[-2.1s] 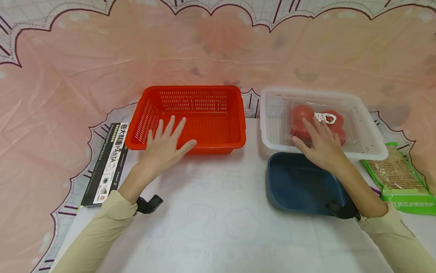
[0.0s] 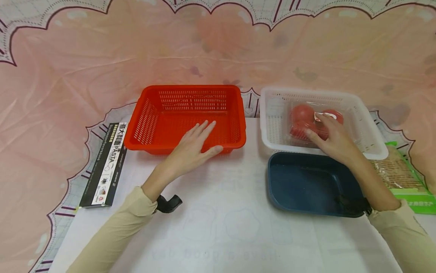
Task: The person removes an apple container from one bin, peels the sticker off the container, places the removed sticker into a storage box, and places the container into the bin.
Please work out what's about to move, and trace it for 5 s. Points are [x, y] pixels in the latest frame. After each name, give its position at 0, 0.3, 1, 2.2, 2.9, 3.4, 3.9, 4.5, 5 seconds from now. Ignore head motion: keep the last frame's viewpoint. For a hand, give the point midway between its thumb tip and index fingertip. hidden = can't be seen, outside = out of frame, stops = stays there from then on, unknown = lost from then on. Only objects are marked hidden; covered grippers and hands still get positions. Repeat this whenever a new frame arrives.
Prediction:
right hand: [305, 124] [307, 123] [314, 118] [323, 109] [331, 105] [339, 107] [338, 108] [335, 115] [334, 115]

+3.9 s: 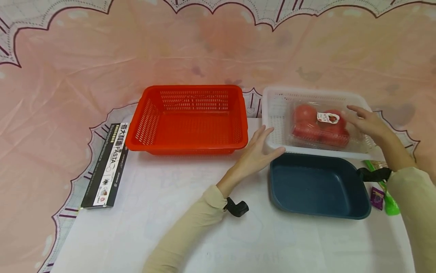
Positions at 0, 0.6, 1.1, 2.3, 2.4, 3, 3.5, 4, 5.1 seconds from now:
white fruit label sticker: [328, 118] [327, 120] [326, 119] [323, 118] [323, 118] [324, 116] [321, 114] [315, 115] [315, 112]
right hand: [341, 109] [338, 115] [337, 116] [336, 116] [336, 115] [341, 109] [344, 108] [340, 109] [340, 103]

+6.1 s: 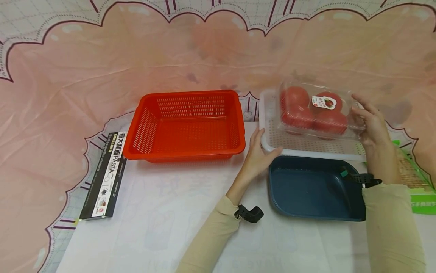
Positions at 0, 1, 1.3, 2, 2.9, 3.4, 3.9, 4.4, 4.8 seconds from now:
clear plastic container of red fruit: [316, 110] [314, 110] [312, 110] [305, 108] [284, 112] [267, 122] [247, 143] [224, 177] [213, 193]
white fruit label sticker: [324, 102] [320, 101] [319, 100] [313, 98] [292, 102] [274, 113] [251, 133] [229, 167] [219, 184]
left hand: [268, 136] [284, 93] [284, 92] [275, 90] [252, 94] [233, 108] [207, 131] [183, 167] [175, 183]
right hand: [347, 100] [343, 97] [343, 95] [339, 95] [318, 99] [302, 109] [281, 127] [260, 158] [249, 175]

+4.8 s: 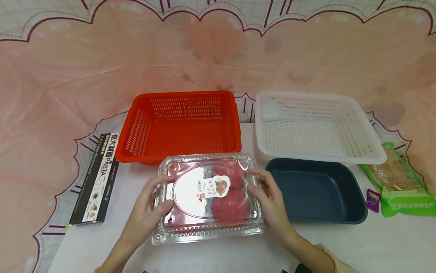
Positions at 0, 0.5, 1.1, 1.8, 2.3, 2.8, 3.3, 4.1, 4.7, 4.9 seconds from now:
white fruit label sticker: [214, 187] [212, 194] [210, 195] [206, 195] stops
left hand: [169, 186] [172, 195] [168, 189] [173, 175] stops
right hand: [245, 178] [238, 186] [232, 188] [202, 183] [192, 191] [193, 192] stops

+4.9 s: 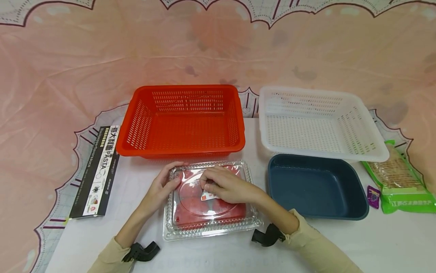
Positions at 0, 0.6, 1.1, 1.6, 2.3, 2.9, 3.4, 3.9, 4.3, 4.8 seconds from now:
white fruit label sticker: [209, 193] [211, 194] [213, 193] [213, 193] [215, 191] [216, 190] [221, 186] [232, 204] [291, 188] [296, 187]
right hand: [199, 189] [201, 190] [201, 188] [200, 188] [203, 186] [204, 183] [207, 179] [219, 194] [277, 183] [284, 181]

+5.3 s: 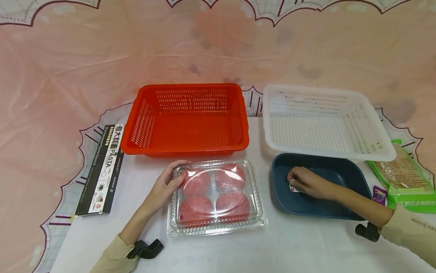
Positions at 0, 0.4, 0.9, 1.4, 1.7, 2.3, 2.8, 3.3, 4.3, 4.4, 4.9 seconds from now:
clear plastic container of red fruit: [215, 197] [215, 197] [215, 197] [215, 197] [215, 197] [214, 198] [215, 197] [214, 198] [216, 201] [216, 202] [218, 206]
right hand: [284, 183] [283, 185] [283, 182] [278, 184] [259, 173] [242, 167] [240, 167] [241, 167] [243, 168] [244, 168] [249, 169]

